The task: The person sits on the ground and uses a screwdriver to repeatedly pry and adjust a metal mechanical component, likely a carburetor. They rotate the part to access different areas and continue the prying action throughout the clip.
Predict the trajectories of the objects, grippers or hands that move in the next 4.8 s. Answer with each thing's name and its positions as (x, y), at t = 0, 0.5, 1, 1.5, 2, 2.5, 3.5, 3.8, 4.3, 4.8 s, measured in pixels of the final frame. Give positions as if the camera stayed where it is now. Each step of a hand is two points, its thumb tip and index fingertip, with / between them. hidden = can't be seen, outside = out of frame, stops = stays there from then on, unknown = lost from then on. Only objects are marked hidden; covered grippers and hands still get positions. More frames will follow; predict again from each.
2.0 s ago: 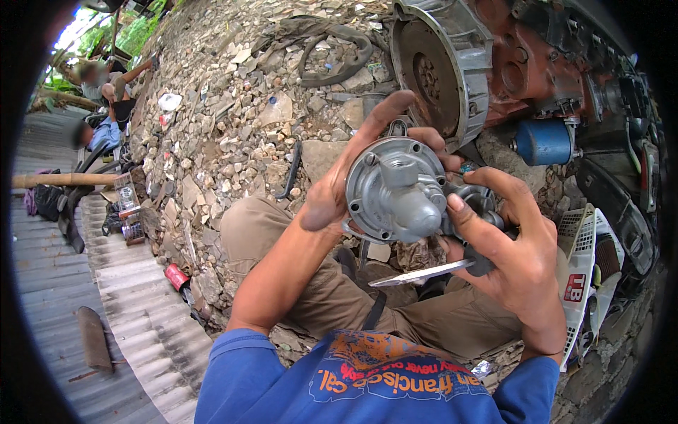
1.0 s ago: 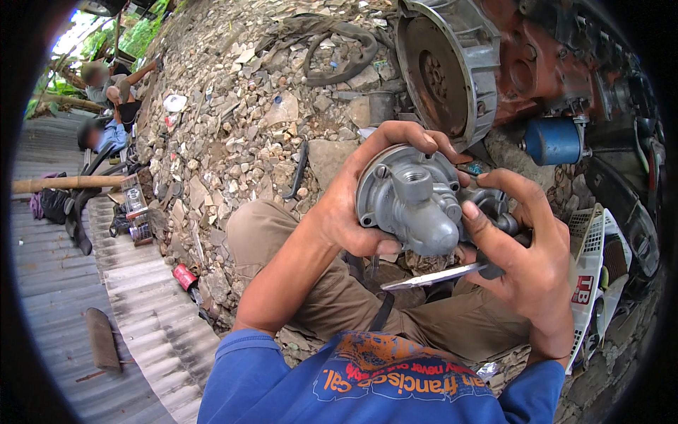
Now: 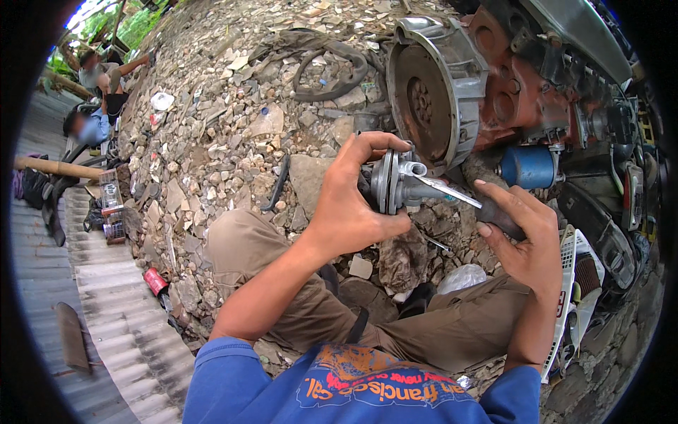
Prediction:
grey metal fuel pump (carburetor-like part): (398, 183) (397, 183) (397, 186) (398, 213) (406, 222) (410, 230) (426, 174) (442, 153) (471, 152) (448, 189)
black-handled screwdriver: (475, 205) (470, 208) (467, 213) (470, 232) (473, 243) (476, 255) (509, 173) (513, 159) (522, 167) (510, 183)
left hand: (403, 213)/(399, 151) (402, 213)/(397, 151) (399, 214)/(400, 154) (392, 239)/(413, 186) (401, 246)/(417, 195) (404, 255)/(418, 206) (369, 121)/(418, 118) (368, 97)/(424, 102) (416, 129)/(434, 102) (321, 187)/(419, 151)
right hand: (482, 229)/(483, 180) (474, 231)/(476, 188) (475, 235)/(474, 199) (479, 257)/(484, 213) (479, 266)/(482, 229) (478, 270)/(484, 249) (474, 203)/(490, 153) (493, 160)/(491, 152) (521, 155)/(504, 162) (494, 189)/(487, 193)

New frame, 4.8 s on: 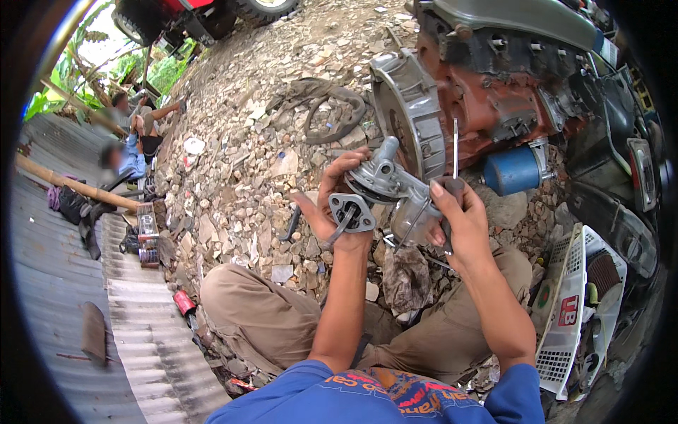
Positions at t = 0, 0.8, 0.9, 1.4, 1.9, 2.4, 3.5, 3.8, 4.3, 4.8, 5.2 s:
grey metal fuel pump (carburetor-like part): (386, 193) (368, 248) (363, 256) (360, 259) (343, 249) (314, 249) (313, 274) (312, 274) (316, 268) (325, 266) (327, 267)
black-handled screwdriver: (454, 180) (416, 280) (402, 294) (392, 307) (427, 214) (404, 240) hidden hidden (406, 245) stops
left hand: (285, 200)/(353, 166) (280, 226)/(326, 240) (279, 224)/(318, 250) (284, 222)/(316, 252) (270, 226)/(299, 236) (257, 247)/(281, 240) (268, 277)/(286, 270) (266, 278)/(285, 271) (270, 255)/(288, 261) (277, 231)/(295, 260) (284, 238)/(294, 256)
right hand: (434, 188)/(436, 195) (378, 306)/(404, 272) (367, 315)/(394, 281) (363, 325)/(387, 288) (429, 228)/(430, 224) (412, 252)/(416, 241) (358, 227)/(355, 223) (356, 228)/(354, 224) (361, 190)/(363, 193) (402, 189)/(399, 185) (401, 192)/(396, 184)

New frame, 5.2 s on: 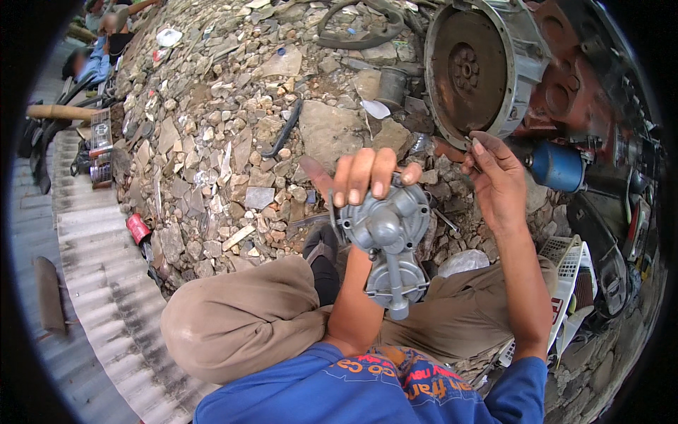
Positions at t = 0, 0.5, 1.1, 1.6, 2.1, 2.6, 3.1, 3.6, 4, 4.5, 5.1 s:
grey metal fuel pump (carburetor-like part): (386, 233) (381, 235) (380, 228) (381, 228) (384, 225) (390, 225) (388, 218) (394, 211) (432, 214) stops
left hand: (314, 172)/(331, 208) (329, 196)/(327, 208) (290, 172)/(317, 215) (278, 175)/(318, 216) (281, 173)/(323, 210) (284, 173)/(336, 216) (288, 174)/(335, 214) (291, 166)/(349, 197) (320, 162)/(408, 194) (337, 161)/(430, 196) (333, 160)/(428, 187)
right hand: (479, 149)/(473, 136) (469, 186)/(465, 175) (376, 316)/(405, 257) (375, 310)/(403, 256) (377, 304)/(405, 252) (383, 301)/(411, 249) (392, 291)/(414, 242) (461, 236)/(474, 206) (460, 227)/(469, 207) (452, 215)/(452, 199) (441, 207)/(448, 192)

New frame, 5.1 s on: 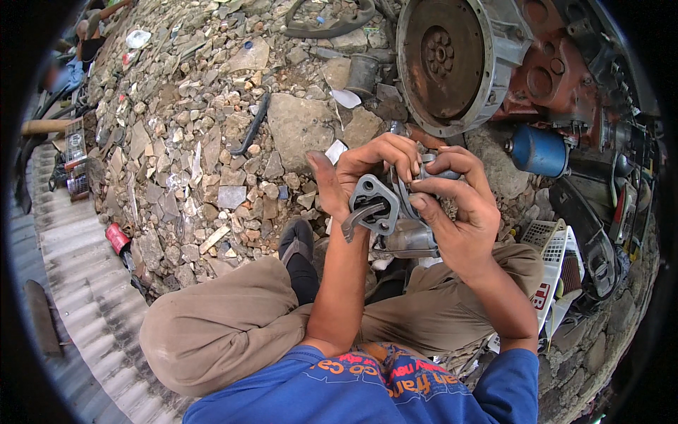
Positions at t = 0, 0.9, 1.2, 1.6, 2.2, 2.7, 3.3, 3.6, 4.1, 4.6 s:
grey metal fuel pump (carburetor-like part): (403, 208) (403, 209) (406, 211) (402, 210) (397, 208) (396, 207) (399, 203) (397, 193) (406, 180) (447, 155)
left hand: (292, 158)/(399, 181) (296, 150)/(398, 184) (298, 150)/(399, 186) (290, 153)/(395, 182) (287, 158)/(398, 178) (288, 157)/(391, 181) (293, 152)/(390, 175) (285, 154)/(372, 166) (294, 154)/(377, 151) (371, 99)/(410, 111)
right hand: (413, 202)/(420, 185) (422, 203)/(425, 188) (419, 205)/(428, 188) (417, 203)/(422, 185) (412, 204)/(418, 192) (411, 200)/(418, 188) (413, 199)/(419, 181) (413, 224)/(439, 141) (412, 220)/(425, 144) (461, 198)/(472, 118)

